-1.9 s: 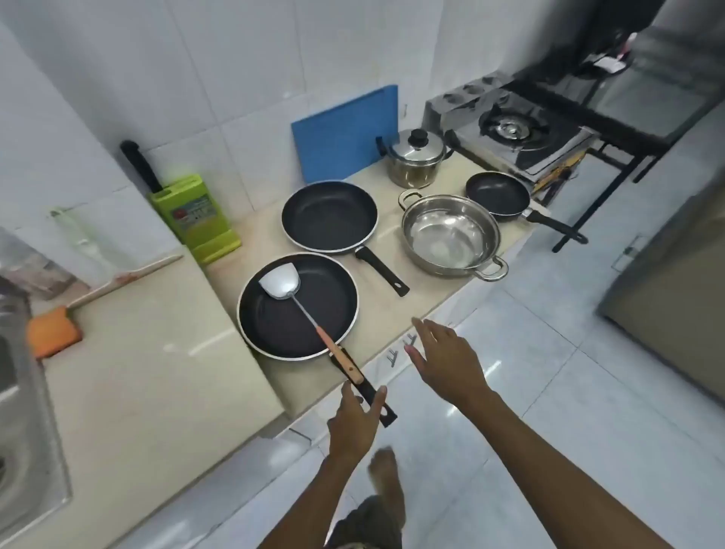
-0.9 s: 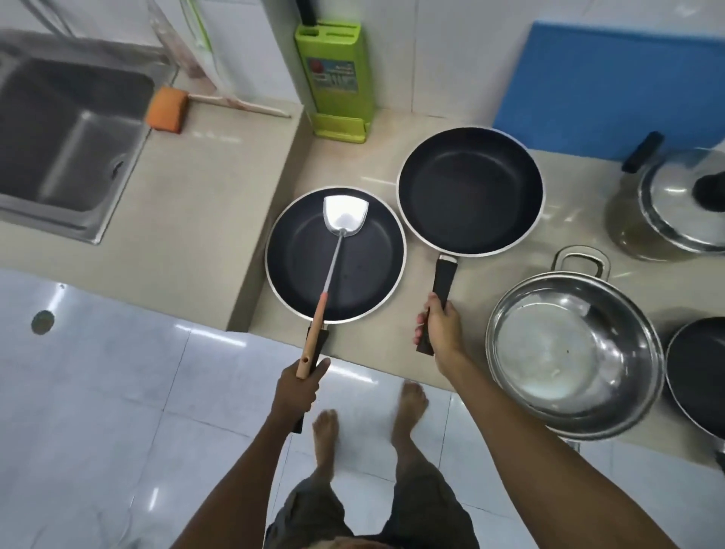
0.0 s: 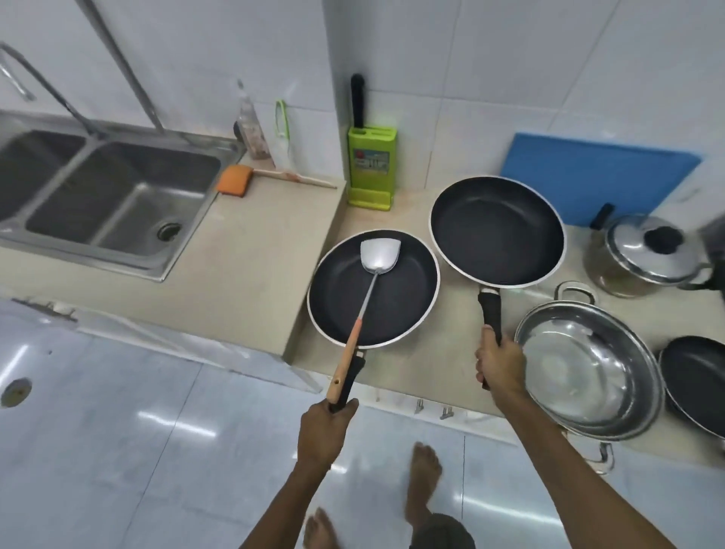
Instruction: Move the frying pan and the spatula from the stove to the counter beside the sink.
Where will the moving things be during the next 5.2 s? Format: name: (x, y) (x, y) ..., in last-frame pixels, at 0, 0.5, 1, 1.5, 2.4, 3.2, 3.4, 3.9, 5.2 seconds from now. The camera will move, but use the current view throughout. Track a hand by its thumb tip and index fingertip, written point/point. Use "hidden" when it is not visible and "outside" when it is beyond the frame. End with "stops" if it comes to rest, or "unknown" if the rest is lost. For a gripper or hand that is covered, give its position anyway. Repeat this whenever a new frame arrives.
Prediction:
large black frying pan: (374, 289) (290, 302) (14, 322) outside outside outside outside outside outside
metal spatula with wooden handle: (360, 317) (268, 334) (7, 361) outside outside outside outside outside outside
large black frying pan: (497, 232) (443, 229) (136, 227) outside outside outside outside outside outside
left hand: (355, 401)/(345, 424) (244, 440)/(233, 452) outside outside outside outside outside outside outside
right hand: (487, 327)/(482, 345) (444, 369)/(436, 385) (185, 339)/(191, 311) outside outside outside outside outside outside

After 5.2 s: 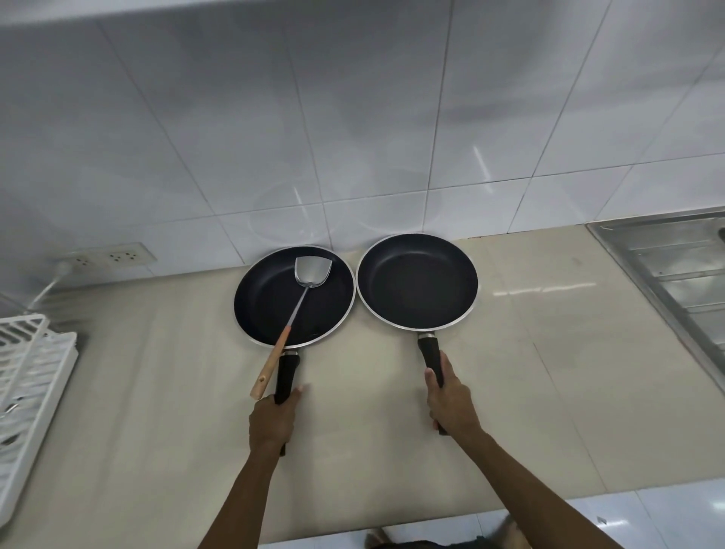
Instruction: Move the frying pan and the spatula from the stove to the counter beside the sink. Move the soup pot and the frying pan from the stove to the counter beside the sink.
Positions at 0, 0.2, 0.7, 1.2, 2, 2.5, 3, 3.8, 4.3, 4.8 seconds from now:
left hand: (301, 386)/(293, 413) (299, 390)/(295, 415) (301, 447)/(303, 471) outside outside outside outside outside outside outside
right hand: (429, 369)/(441, 351) (429, 371)/(439, 353) (437, 418)/(447, 425) outside outside outside outside outside outside outside

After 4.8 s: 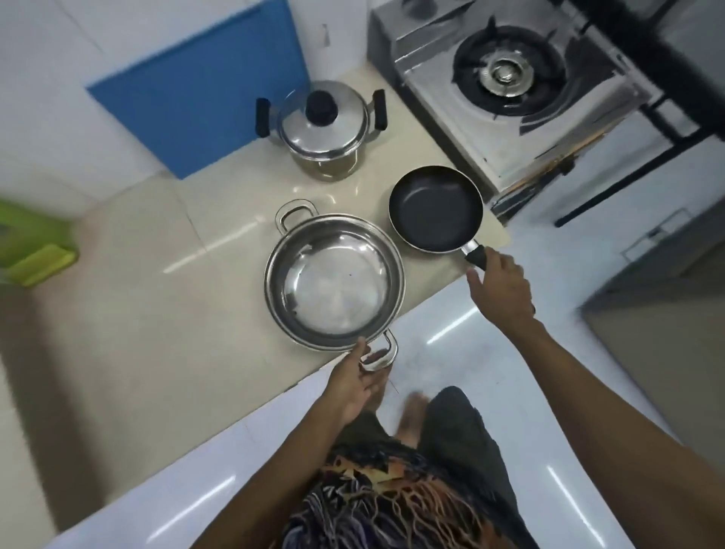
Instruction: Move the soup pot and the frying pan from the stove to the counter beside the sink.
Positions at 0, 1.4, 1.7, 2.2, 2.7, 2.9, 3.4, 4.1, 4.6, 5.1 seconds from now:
open steel soup pot: (334, 282) (298, 329) (203, 434) outside outside outside outside outside outside outside
small black frying pan: (436, 209) (392, 226) (299, 273) outside outside outside outside outside outside outside
left hand: (366, 342)/(378, 352) (349, 374)/(352, 380) (259, 501)/(267, 496) outside outside outside outside outside outside outside
right hand: (473, 275)/(490, 258) (444, 274)/(457, 298) (358, 338)/(379, 356) outside outside outside outside outside outside outside

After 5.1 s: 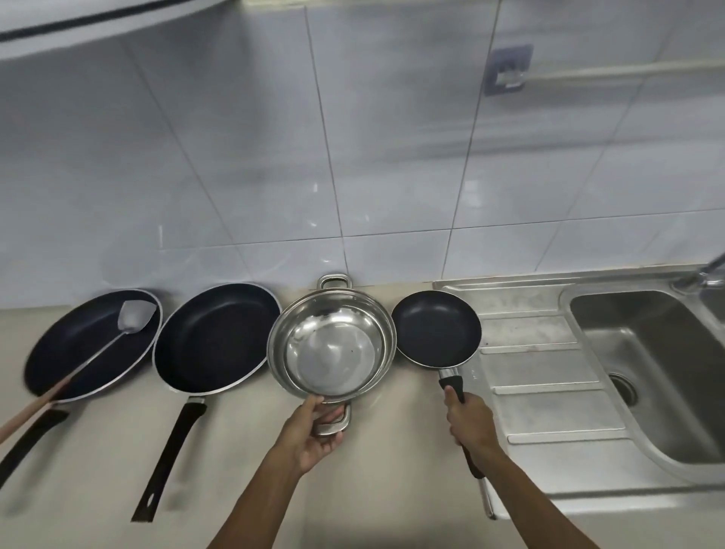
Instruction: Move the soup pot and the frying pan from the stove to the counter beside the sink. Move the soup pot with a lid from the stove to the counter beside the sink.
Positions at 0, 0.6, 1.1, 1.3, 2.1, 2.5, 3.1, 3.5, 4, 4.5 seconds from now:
small black frying pan: (436, 329) (428, 310) (429, 307) (442, 309) (441, 307) (433, 307) stops
left hand: (330, 396)/(335, 404) (324, 386)/(331, 398) (324, 387)/(331, 397) (325, 386)/(333, 398) (333, 425)/(350, 432) (389, 485)/(400, 497) outside outside outside outside
right hand: (449, 390)/(449, 412) (437, 363)/(434, 385) (439, 358)/(436, 380) (454, 362)/(451, 385) (455, 398)/(455, 414) (478, 459)/(476, 474) outside outside outside outside

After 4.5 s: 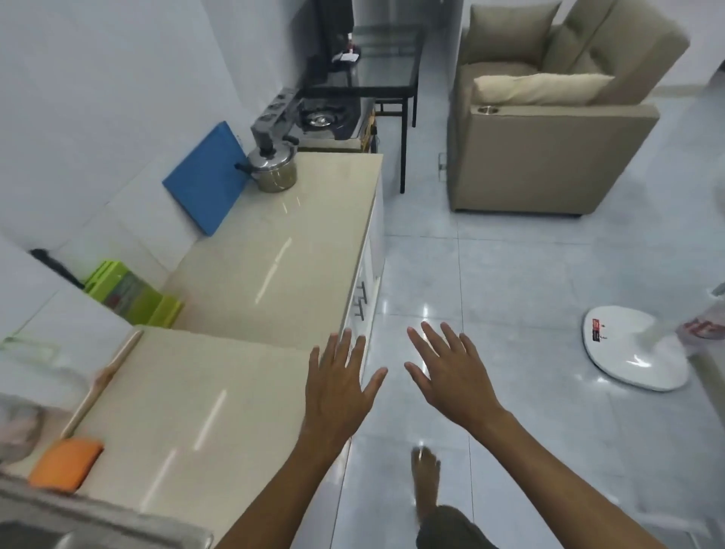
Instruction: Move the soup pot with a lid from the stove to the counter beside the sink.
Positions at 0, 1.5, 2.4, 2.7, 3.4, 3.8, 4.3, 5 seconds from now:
steel soup pot with lid: (272, 166) (272, 166) (286, 168) (298, 179) (325, 303) (331, 490) outside hidden
left hand: (384, 371)/(360, 341) (251, 159)/(243, 168) (270, 164)/(269, 170) (293, 174)/(290, 179) (358, 290)/(359, 319) (387, 513)/outside unknown
right hand: (408, 366)/(413, 335) (294, 130)/(295, 131) (292, 132)/(288, 136) (290, 140)/(283, 144) (298, 258)/(277, 260) (277, 440)/(241, 446) outside unknown

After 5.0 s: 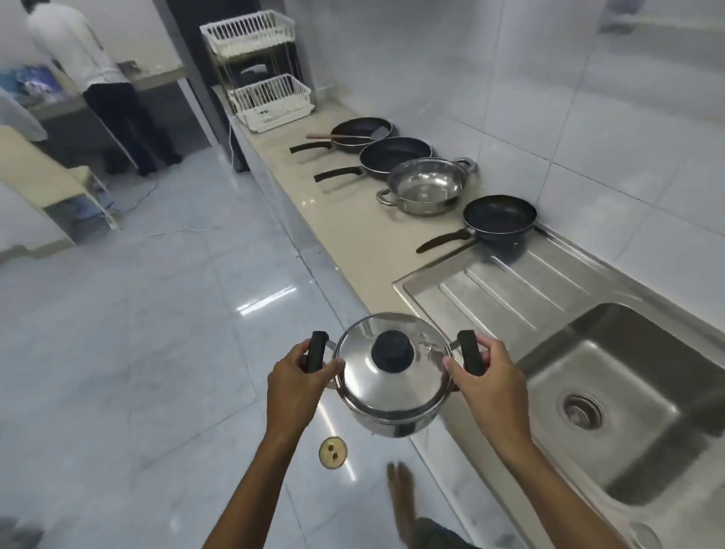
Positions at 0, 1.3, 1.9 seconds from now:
steel soup pot with lid: (392, 371) (377, 207) (375, 205)
left hand: (344, 359)/(322, 341) (358, 198)/(355, 190) (355, 199)/(353, 182)
right hand: (444, 358)/(467, 342) (396, 216)/(420, 214) (398, 214)/(421, 212)

